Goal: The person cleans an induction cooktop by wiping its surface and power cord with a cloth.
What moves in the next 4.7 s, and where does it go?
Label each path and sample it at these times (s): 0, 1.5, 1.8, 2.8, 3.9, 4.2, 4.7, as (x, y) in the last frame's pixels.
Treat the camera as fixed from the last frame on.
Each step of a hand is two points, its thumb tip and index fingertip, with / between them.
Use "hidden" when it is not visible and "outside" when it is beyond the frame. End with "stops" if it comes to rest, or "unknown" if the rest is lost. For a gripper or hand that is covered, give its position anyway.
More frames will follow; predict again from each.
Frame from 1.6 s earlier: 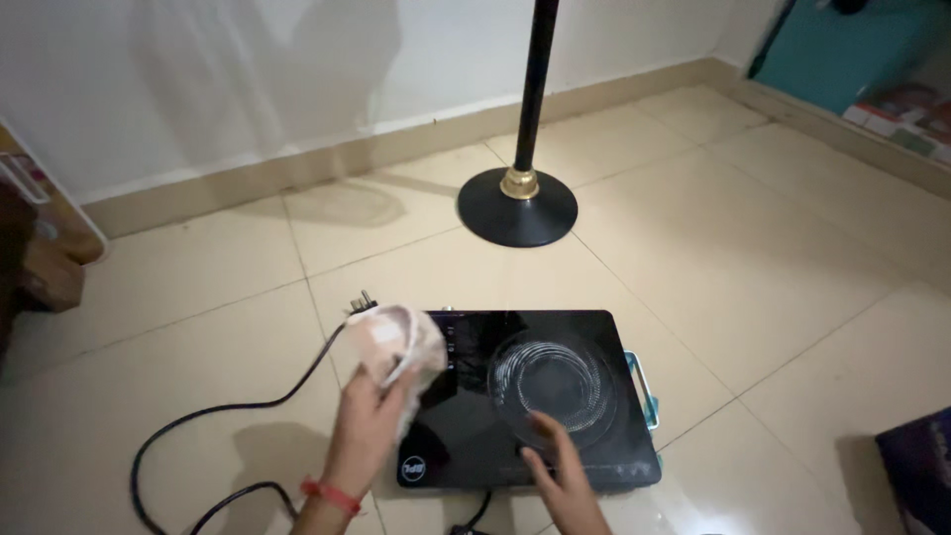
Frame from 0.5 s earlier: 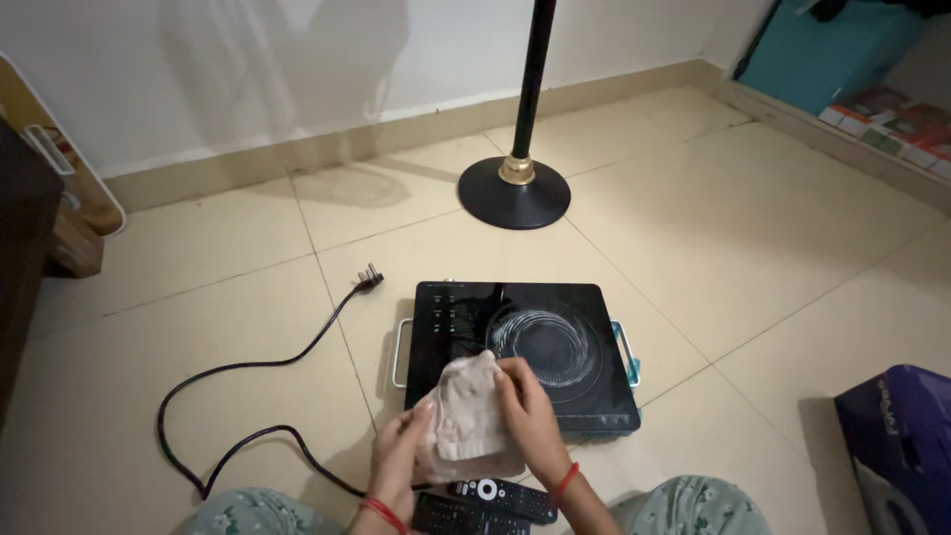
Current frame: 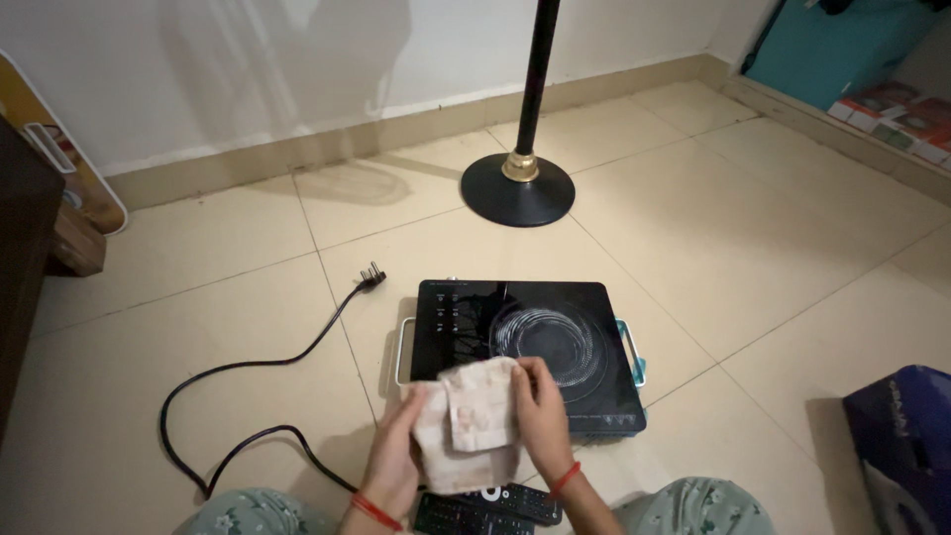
pale checked cloth: (468, 422) (420, 467) (411, 438) (595, 401) (461, 380) (470, 390) (468, 404)
left hand: (415, 389)/(439, 389) (413, 425)/(411, 427) (423, 410)/(415, 404) (598, 415)/(590, 409) (490, 381)/(489, 359) (522, 404)/(510, 386) (510, 410)/(503, 388)
right hand: (515, 369)/(506, 370) (437, 446)/(433, 422) (437, 439)/(424, 448) (683, 374)/(682, 368) (604, 354)/(624, 341) (594, 356)/(613, 343) (590, 359)/(612, 345)

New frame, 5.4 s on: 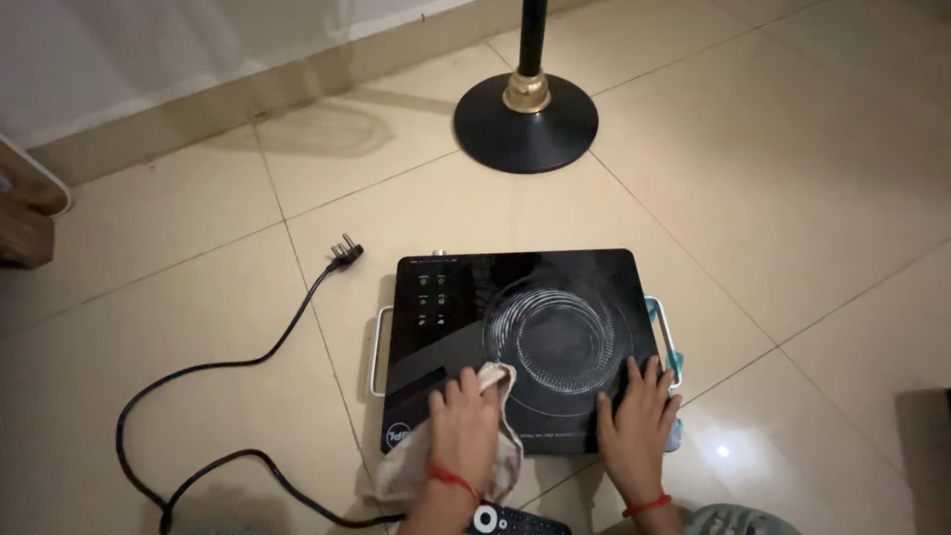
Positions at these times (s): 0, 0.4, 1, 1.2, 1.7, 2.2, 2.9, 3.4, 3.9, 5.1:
pale checked cloth: (453, 438) (462, 436) (471, 456) (452, 435) (490, 354) (607, 361) (456, 428) (419, 356) (431, 312) (447, 309)
left hand: (487, 422)/(485, 405) (513, 424)/(510, 401) (520, 463)/(520, 436) (484, 441)/(469, 404) (537, 307)/(496, 291) (686, 336)/(649, 318) (509, 410)/(479, 389) (452, 322)/(420, 303) (471, 287)/(448, 261) (491, 268)/(459, 249)
right hand: (602, 396)/(634, 361) (603, 398)/(633, 362) (602, 399)/(630, 363) (611, 396)/(647, 362) (723, 403)/(715, 414) (738, 397)/(733, 393) (675, 392)/(698, 379) (590, 376)/(637, 346) (594, 370)/(634, 341) (766, 392)/(726, 370)

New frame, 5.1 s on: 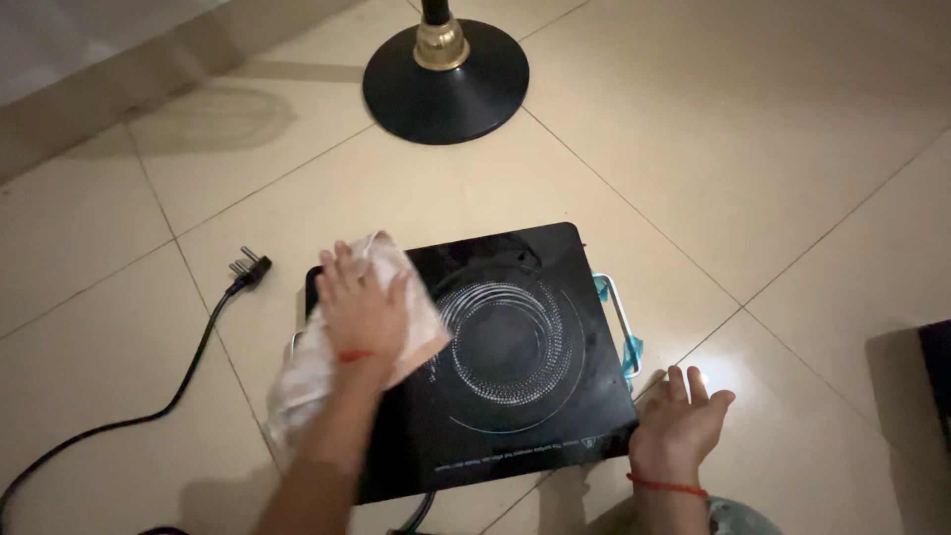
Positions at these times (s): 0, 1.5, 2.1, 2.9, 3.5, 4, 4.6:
pale checked cloth: (364, 330) (543, 433) (414, 487) (412, 484) (444, 493) outside (477, 424)
left hand: (413, 276)/(374, 254) (619, 403)/(580, 367) (482, 473)/(444, 419) (498, 521)/(484, 477) (529, 525)/(511, 482) outside/(343, 495) (555, 419)/(534, 385)
right hand: (733, 397)/(690, 367) (736, 413)/(698, 383) (733, 424)/(697, 395) (682, 437)/(634, 402) (675, 430)/(633, 403) (655, 422)/(635, 407) (651, 424)/(658, 403)

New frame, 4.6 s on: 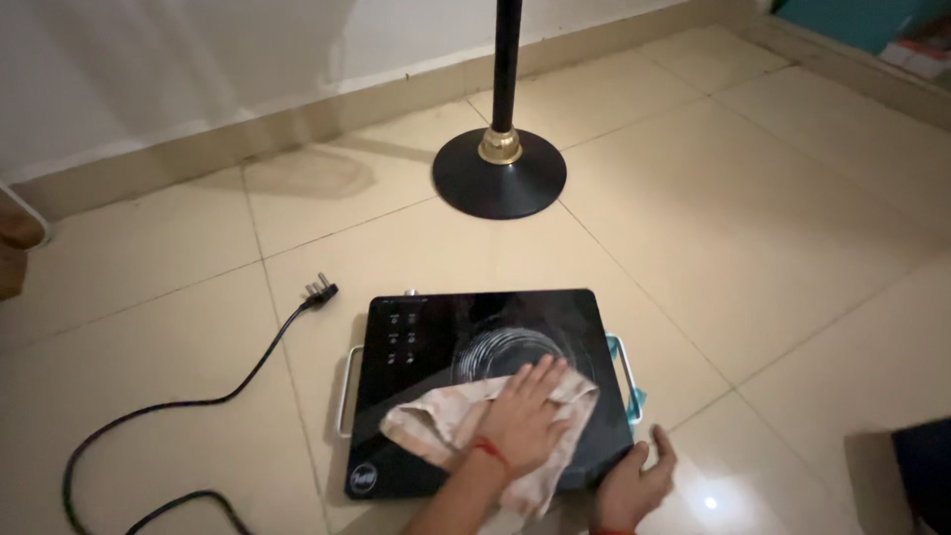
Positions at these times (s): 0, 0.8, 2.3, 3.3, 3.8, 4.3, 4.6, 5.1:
pale checked cloth: (498, 428) (422, 328) (389, 368) (374, 424) (367, 490) (374, 385) (374, 362) (352, 465)
left hand: (564, 425)/(547, 401) (486, 288)/(475, 297) (425, 318)/(395, 290) (414, 385)/(387, 352) (427, 464)/(401, 413) (419, 348)/(394, 311) (413, 318)/(390, 283) (403, 429)/(378, 383)
right hand: (645, 445)/(651, 428) (599, 426)/(617, 394) (599, 421)/(618, 388) (596, 430)/(602, 402) (578, 442)/(604, 417) (568, 428)/(594, 399) (557, 433)/(591, 396) (498, 472)/(523, 417)

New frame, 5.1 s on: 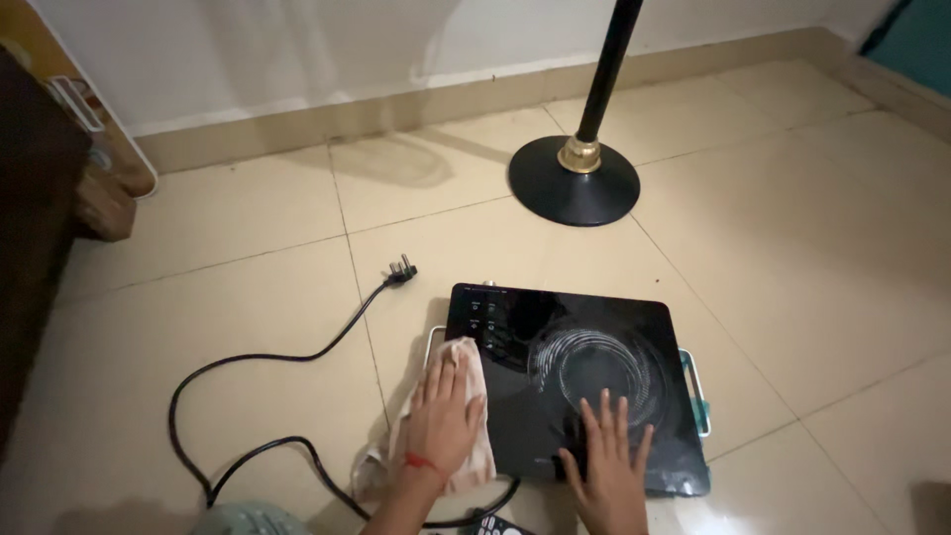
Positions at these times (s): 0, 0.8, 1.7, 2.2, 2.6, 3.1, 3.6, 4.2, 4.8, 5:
pale checked cloth: (431, 424) (375, 499) (288, 534) (301, 514) (381, 446) (399, 420) (481, 429) (492, 429) (444, 385) (473, 403)
black power cord with plug: (172, 410) (172, 410) (148, 463) (159, 476) (244, 397) (293, 359) (334, 319) (329, 309) (291, 304) (312, 301)
left hand: (480, 397)/(459, 353) (468, 534)/(447, 506) outside/(373, 531) outside/(394, 530) (443, 491)/(440, 487) (301, 450)/(330, 415) (494, 501)/(493, 441) (483, 442)/(485, 436) (417, 376)/(443, 368) (448, 389)/(473, 377)
right hand: (564, 449)/(595, 401) (552, 469)/(512, 411) (528, 493)/(500, 409) (523, 467)/(493, 403) (477, 498)/(467, 455) (505, 398)/(501, 416) (521, 379)/(511, 396) (532, 425)/(522, 395) (521, 440)/(516, 404) (510, 447)/(509, 442)

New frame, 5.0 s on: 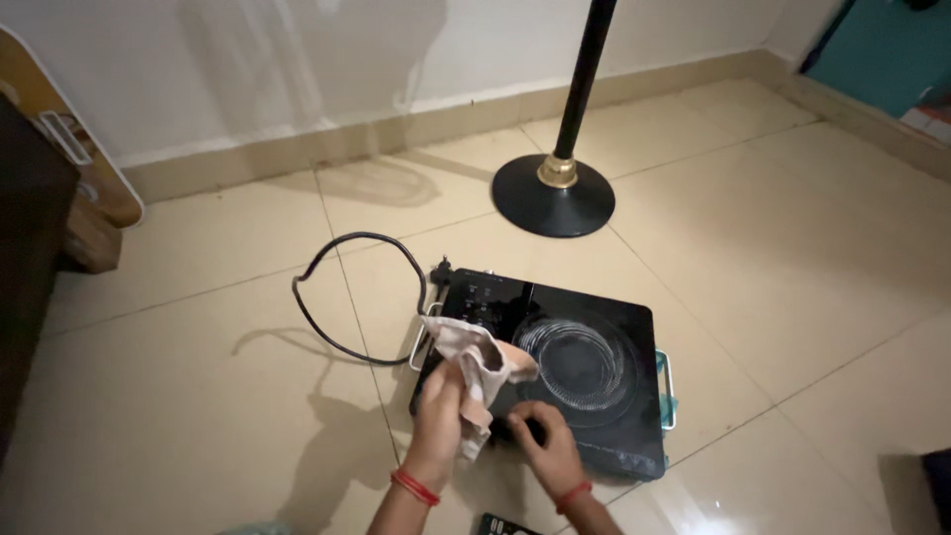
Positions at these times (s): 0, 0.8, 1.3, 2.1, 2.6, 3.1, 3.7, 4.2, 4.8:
pale checked cloth: (475, 372) (472, 372) (462, 332) (486, 342) (371, 308) (399, 238) (542, 318) (406, 293) (364, 256)
black power cord with plug: (319, 297) (326, 318) (368, 302) (364, 369) (428, 361) (464, 344) (456, 402) (462, 383) (488, 401)
left hand: (453, 359)/(474, 349) (453, 339)/(463, 339) (444, 297)/(467, 301) (452, 314)/(474, 307) (316, 263)/(329, 252) (330, 160)/(360, 163) (507, 267)/(542, 287) (385, 203)/(401, 212) (319, 130)/(334, 174)
right hand: (509, 416)/(509, 413) (487, 406)/(481, 400) (509, 429)/(500, 441) (508, 342)/(496, 377) (516, 464)/(543, 503) (551, 488)/(564, 527) (553, 332)/(529, 320) (481, 458)/(482, 433) (556, 507)/(541, 498)

